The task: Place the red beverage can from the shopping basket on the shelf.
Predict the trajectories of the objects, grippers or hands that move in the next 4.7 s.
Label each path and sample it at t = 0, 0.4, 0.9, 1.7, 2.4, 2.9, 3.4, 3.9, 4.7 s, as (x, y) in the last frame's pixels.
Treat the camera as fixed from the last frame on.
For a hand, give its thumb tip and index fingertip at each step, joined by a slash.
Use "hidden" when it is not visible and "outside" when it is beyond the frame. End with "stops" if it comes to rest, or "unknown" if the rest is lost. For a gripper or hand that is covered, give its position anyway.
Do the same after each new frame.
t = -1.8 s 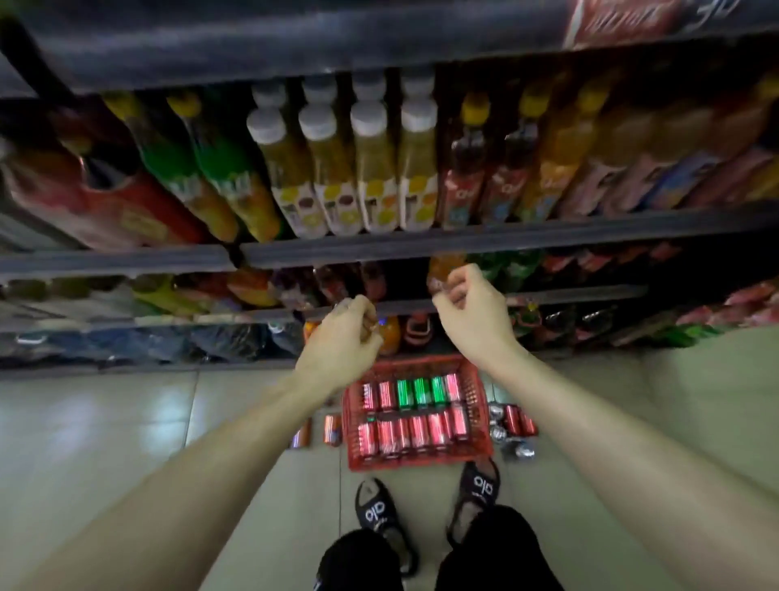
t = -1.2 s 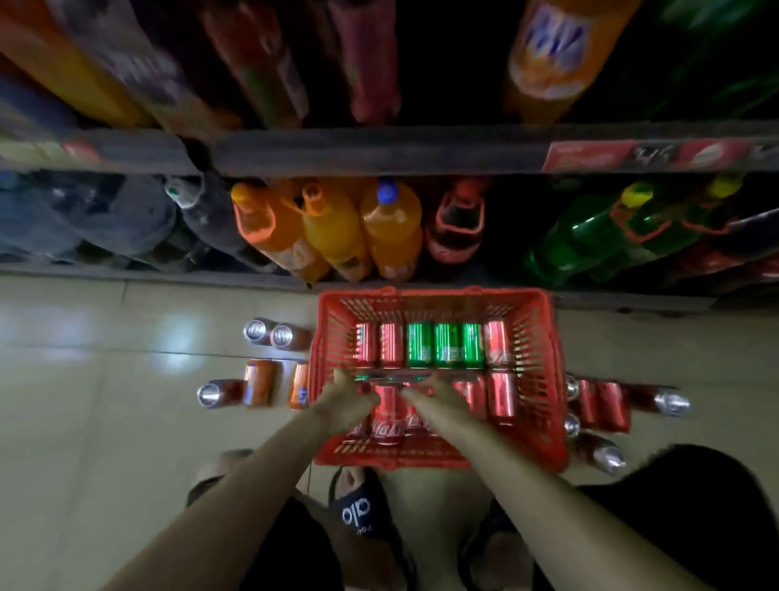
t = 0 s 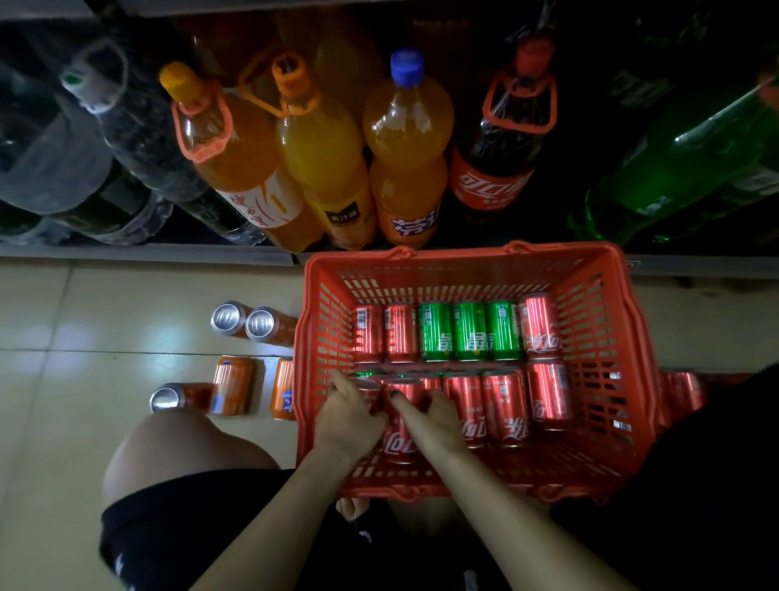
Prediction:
first bunch of three red cola cans: (433, 413) (410, 414) (478, 402) (488, 409) (476, 406) (460, 402) (487, 339) hidden hidden
left hand: (382, 409)/(345, 373) (387, 408)/(360, 379) (493, 380)/(464, 372) (497, 380)/(477, 380) (490, 370)/(448, 380) (473, 369)/(460, 363) (532, 336)/(487, 299) unknown
right hand: (390, 389)/(409, 394) (399, 396)/(411, 397) (496, 367)/(498, 370) (509, 377)/(490, 385) (506, 362)/(480, 386) (488, 379)/(472, 376) (524, 336)/(539, 271) unknown

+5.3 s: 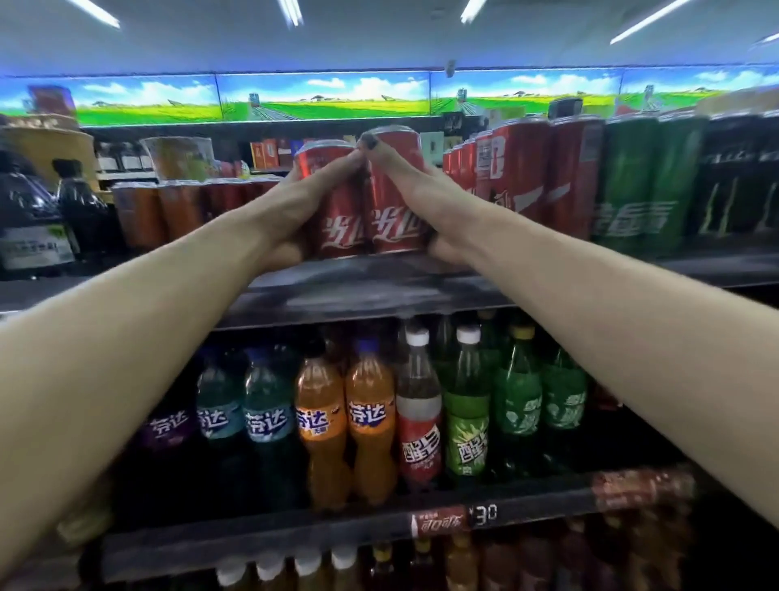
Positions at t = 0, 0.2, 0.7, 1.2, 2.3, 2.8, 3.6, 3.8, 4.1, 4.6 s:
first bunch of three red cola cans: (363, 195) (364, 200) (374, 212) (378, 214) (397, 207) (393, 210) (397, 209) (415, 206) (422, 203) (408, 210)
left hand: (369, 158)/(372, 172) (372, 168)/(373, 184) (375, 184)/(373, 191) (379, 185)/(362, 184) (423, 185)/(399, 198) (422, 175)/(350, 191) (401, 211)/(383, 217) (410, 219)/(414, 224) (376, 231)/(392, 230) (357, 246)/(347, 234)
right hand: (353, 149)/(375, 165) (347, 158)/(364, 187) (378, 192)/(431, 157) (411, 221)/(405, 216) (425, 221)/(407, 219) (410, 219)/(393, 228) (419, 215)/(410, 213) (439, 218)/(424, 202) (418, 226)/(412, 226) (415, 200)/(408, 194)

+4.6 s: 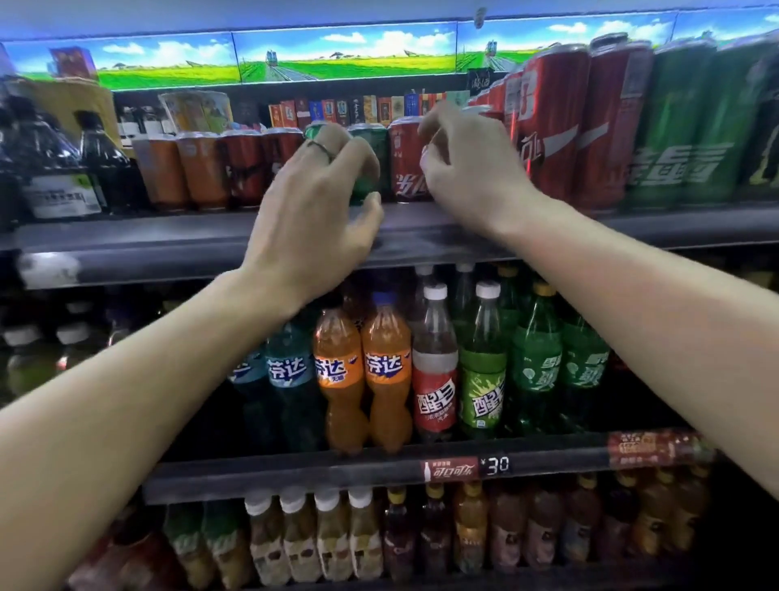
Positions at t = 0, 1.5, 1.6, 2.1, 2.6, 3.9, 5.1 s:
second bunch of three red cola cans: hidden outside outside outside outside outside (355, 242)
left hand: (374, 191)/(364, 179) outside outside outside outside outside (368, 259)/(331, 177)
right hand: (436, 144)/(429, 139) outside outside outside outside outside (362, 279)/(391, 148)

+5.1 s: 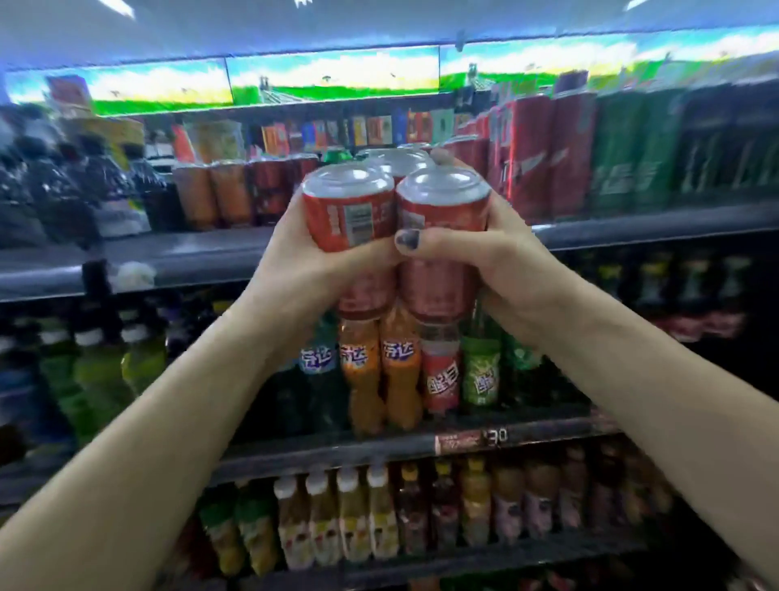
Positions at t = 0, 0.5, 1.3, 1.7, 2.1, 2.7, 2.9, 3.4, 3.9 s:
second bunch of three red cola cans: (397, 238) (414, 151) (414, 174) (427, 175) (445, 174) (447, 173) (446, 173) (454, 174) hidden
left hand: (406, 248)/(371, 195) (429, 144)/(413, 131) (420, 179)/(417, 171) (442, 163)/(418, 159) (464, 155)/(410, 160) (424, 140)/(445, 163) (424, 134)/(454, 168) (375, 106)/(381, 149) (330, 519)/(332, 534)
right hand: (405, 260)/(415, 174) (407, 136)/(410, 131) (397, 155)/(440, 145) (445, 143)/(459, 115) (482, 149)/(473, 123) (476, 167)/(473, 128) (472, 168)/(471, 130) (475, 201)/(464, 163) (360, 513)/(353, 500)

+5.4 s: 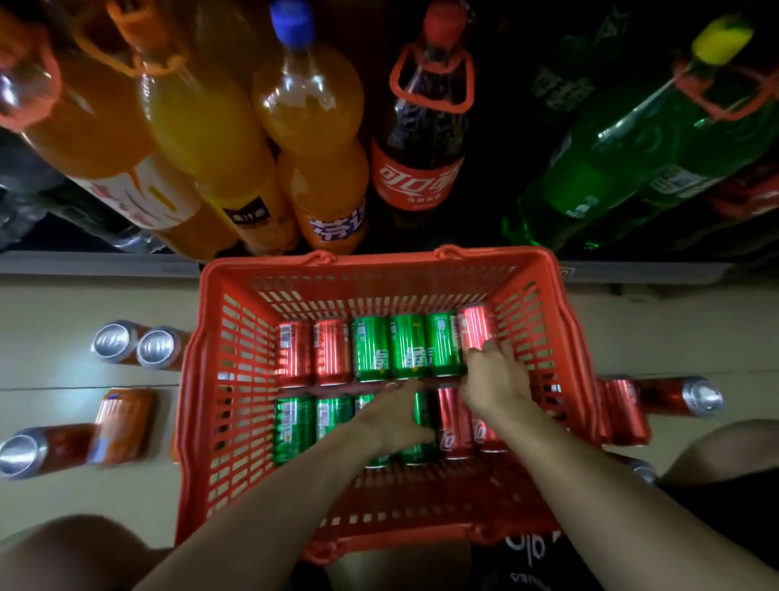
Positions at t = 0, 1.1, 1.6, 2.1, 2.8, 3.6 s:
red cola can: (478, 333) (473, 347) (428, 330) (385, 371) (391, 376) (407, 370)
left hand: (433, 434)/(422, 379) (439, 381)/(413, 340) (452, 370)/(417, 318) (411, 374)/(386, 360) (423, 374)/(397, 357) (429, 355)/(425, 369)
right hand: (475, 375)/(472, 359) (476, 357)/(463, 304) (418, 329)/(433, 309) (467, 408)/(477, 392) (456, 421)/(458, 396) (436, 315)/(408, 330)

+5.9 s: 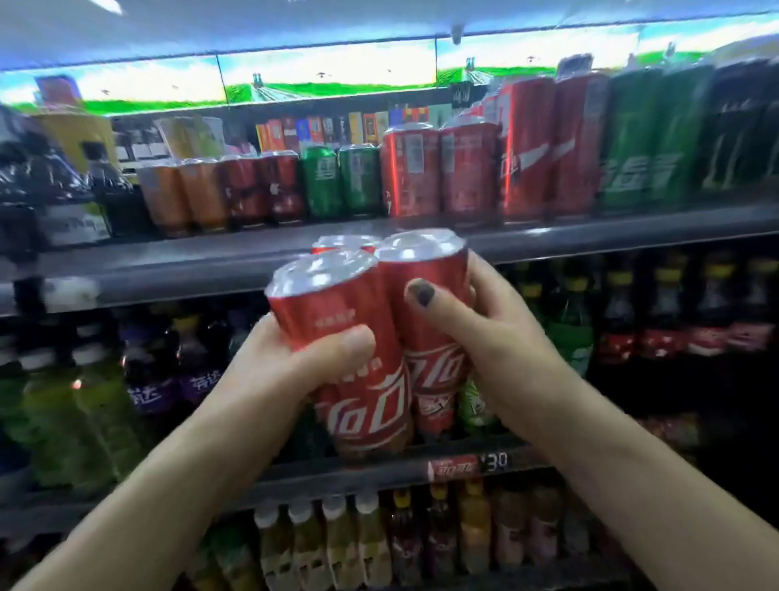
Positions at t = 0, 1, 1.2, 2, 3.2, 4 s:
red cola can: (347, 353) (336, 82) (356, 59) (370, 61) outside (334, 121)
red cola can: (343, 247) hidden hidden hidden outside (401, 81)
red cola can: (428, 311) (466, 18) (461, 8) (454, 73) (453, 57) (453, 57)
left hand: (380, 360)/(378, 306) (374, 45)/(358, 59) (398, 21)/(378, 38) (405, 30)/(384, 43) outside (362, 89)/(348, 100)
right hand: (408, 292)/(403, 257) outside outside (431, 46)/(456, 23) outside/(405, 6) (369, 36)/(400, 41)

